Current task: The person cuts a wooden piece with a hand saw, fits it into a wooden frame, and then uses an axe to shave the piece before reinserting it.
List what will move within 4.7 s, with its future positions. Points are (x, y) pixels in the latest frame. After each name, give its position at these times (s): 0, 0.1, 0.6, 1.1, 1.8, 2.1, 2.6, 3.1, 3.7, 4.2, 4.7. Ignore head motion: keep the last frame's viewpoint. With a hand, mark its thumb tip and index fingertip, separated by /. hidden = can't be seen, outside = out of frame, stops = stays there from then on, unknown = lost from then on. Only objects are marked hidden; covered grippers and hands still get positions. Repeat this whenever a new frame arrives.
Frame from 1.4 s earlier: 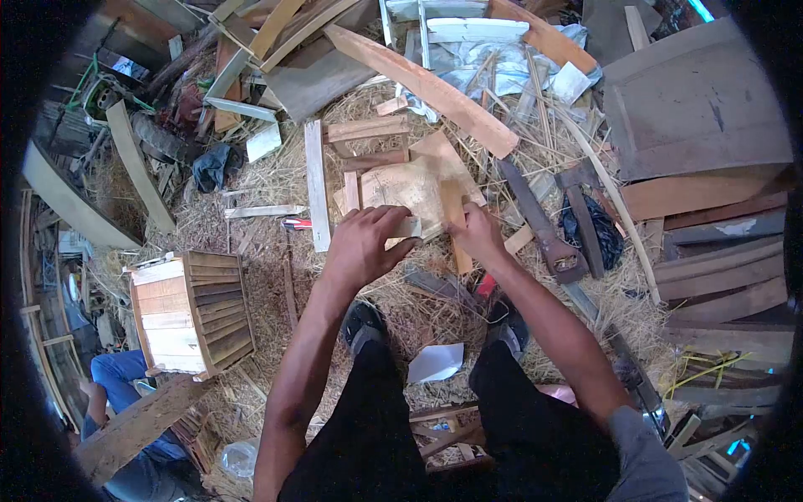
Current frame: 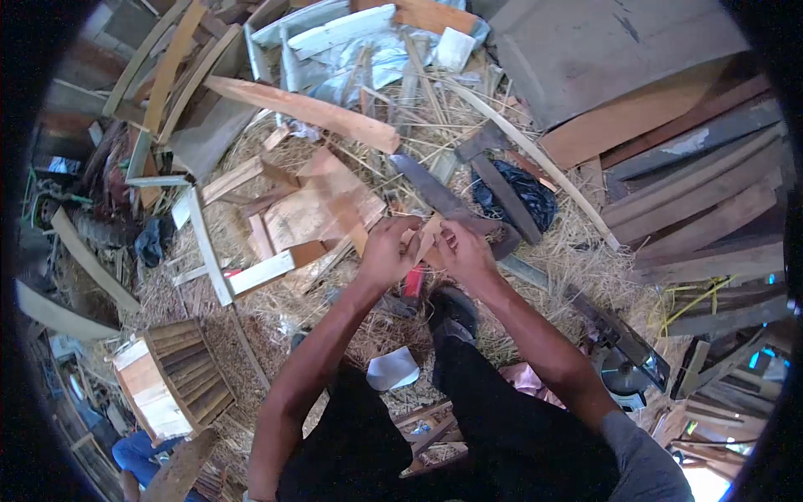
axe with dark wooden handle: (494, 176) (494, 176) (494, 176) (494, 176) (486, 175) (490, 165) (425, 207) (340, 253) (336, 252) (335, 252) (344, 247)
left hand: (417, 238)/(417, 222) (435, 229)/(437, 212) (500, 192)/(513, 179) (503, 195)/(507, 177) (473, 173)/(471, 173) (415, 190)/(411, 185) (220, 260)/(221, 246) (254, 276)/(244, 267) (282, 278)/(279, 254) (285, 280)/(281, 252) (289, 280)/(282, 253)
right hand: (440, 236)/(445, 225) (455, 228)/(459, 219) (519, 193)/(514, 186) (521, 190)/(521, 186) (486, 181)/(497, 170) (476, 172)/(488, 165) (382, 208)/(395, 191) (307, 279)/(299, 245) (304, 272)/(301, 243) (305, 271)/(299, 243) (303, 263)/(306, 236)

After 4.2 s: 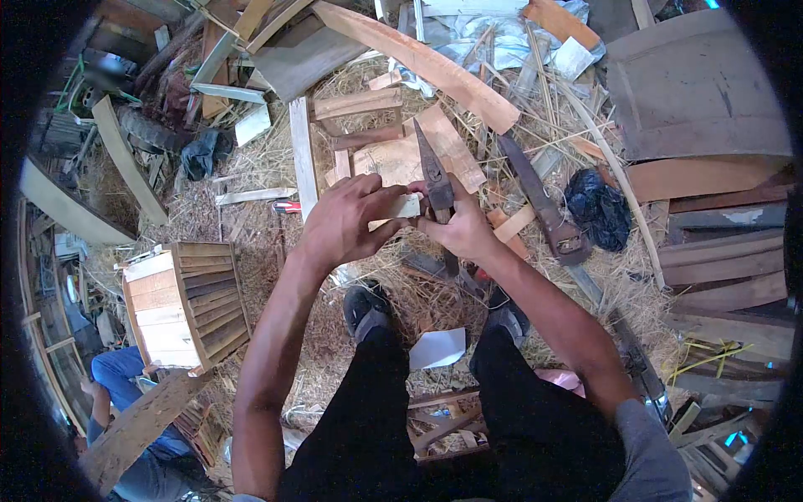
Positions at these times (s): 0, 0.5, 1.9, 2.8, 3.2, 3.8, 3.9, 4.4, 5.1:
left hand: (397, 223)/(403, 192) (401, 225)/(403, 193) (374, 193)/(371, 184) (386, 205)/(382, 203) (386, 201)/(379, 165) (384, 194)/(388, 185) (382, 193)/(389, 185) (383, 194)/(388, 182) (394, 200)/(394, 190)
right hand: (415, 221)/(417, 190) (422, 211)/(428, 184) (414, 204)/(422, 188) stops

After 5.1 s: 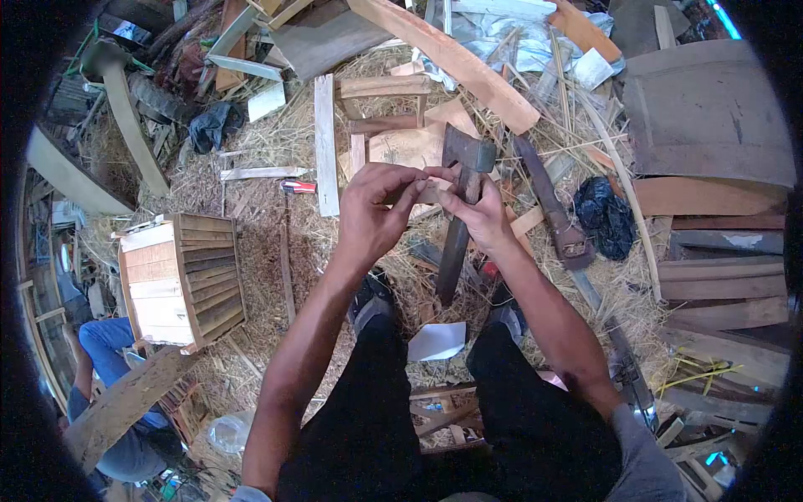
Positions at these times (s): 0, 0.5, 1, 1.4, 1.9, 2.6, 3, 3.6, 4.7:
axe with dark wooden handle: (464, 192) (460, 201) (455, 198) (454, 197) (475, 200) (469, 206) (476, 189) (495, 170) (495, 170)
right hand: (436, 195)/(448, 179) (421, 211)/(433, 177) (424, 209)/(430, 177) (424, 209)/(432, 176) (445, 205)/(450, 179) (443, 207)/(448, 188) (462, 197)/(477, 180) (421, 213)/(414, 175) (437, 212)/(435, 173)

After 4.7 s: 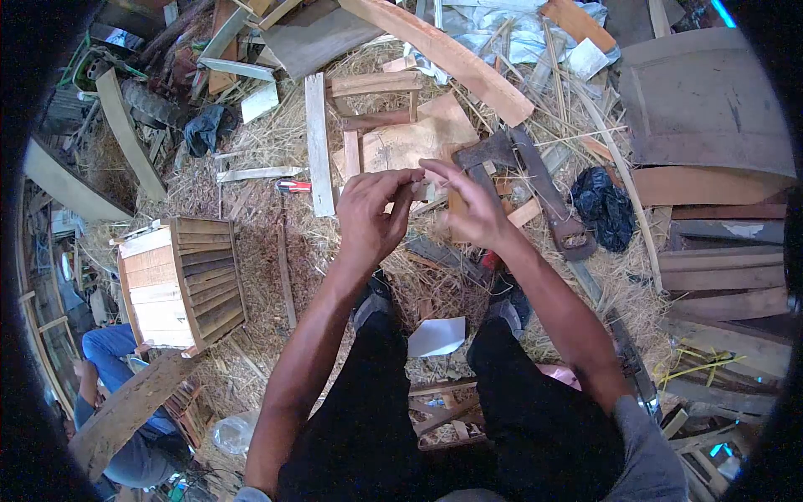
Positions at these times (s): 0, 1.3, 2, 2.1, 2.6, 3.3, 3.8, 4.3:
axe with dark wooden handle: (483, 169) (483, 169) (483, 169) (483, 169) (483, 169) (483, 169) (483, 179) (493, 184)
right hand: (430, 207)/(428, 168) (440, 206)/(432, 194) (439, 201)/(447, 195) (438, 201)/(446, 195) (439, 200)/(448, 195) (438, 202)/(446, 197) (478, 198)/(497, 177) (475, 201)/(495, 182)

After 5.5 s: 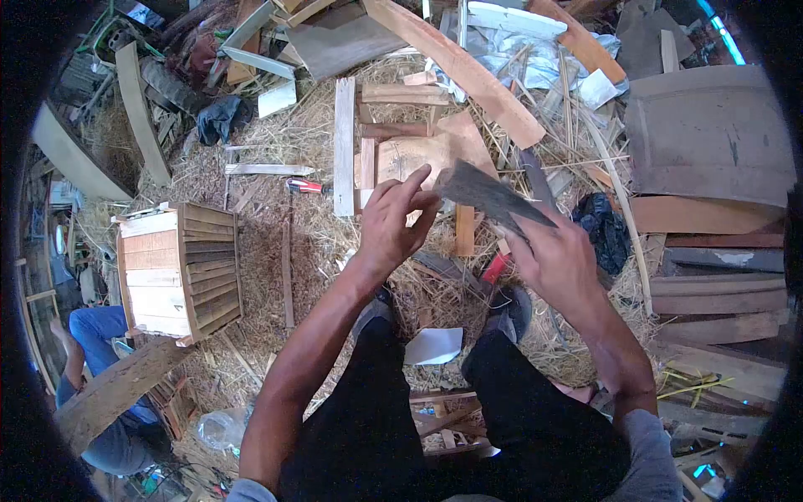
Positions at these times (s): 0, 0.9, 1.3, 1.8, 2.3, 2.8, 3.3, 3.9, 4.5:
axe with dark wooden handle: (502, 213) (511, 195) (501, 205) (495, 214) (496, 213) (494, 215) (497, 207) (493, 220) (503, 214)
left hand: (434, 205)/(426, 165) (435, 211)/(440, 187) (439, 213)/(439, 195) (435, 211)/(432, 199) (437, 209)/(434, 197) (437, 212)/(432, 164) (436, 215)/(432, 170) stops
right hand: (509, 238)/(506, 208) (513, 226)/(518, 189) (506, 238)/(509, 204) (505, 239)/(497, 201) (506, 237)/(499, 205) (506, 239)/(496, 198) (506, 235)/(505, 202) (501, 238)/(493, 196) (499, 238)/(502, 211)

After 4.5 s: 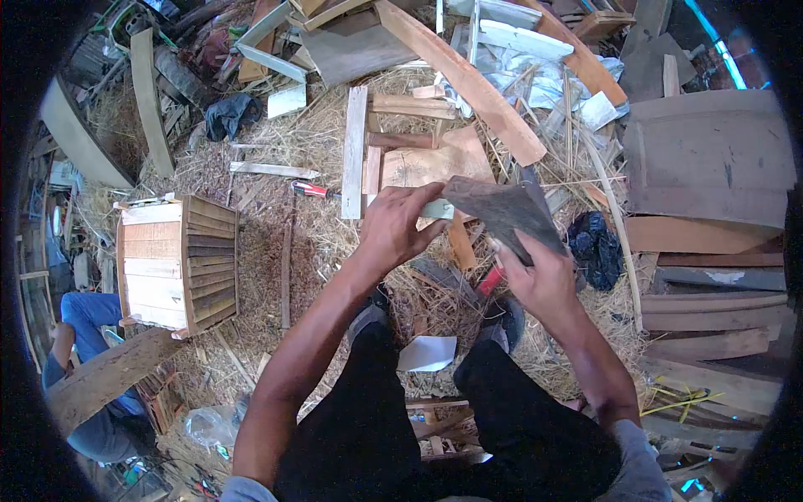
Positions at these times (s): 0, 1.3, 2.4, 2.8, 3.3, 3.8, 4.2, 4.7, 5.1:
axe with dark wooden handle: (506, 226) (503, 221) (496, 224) (499, 224) (498, 231) (488, 228) (498, 229) stops
right hand: (501, 249)/(505, 223) (502, 248)/(512, 222) (506, 251)/(497, 207) (505, 250)/(500, 208) (502, 256)/(496, 212) (503, 256)/(493, 218) (502, 256)/(502, 228) stops

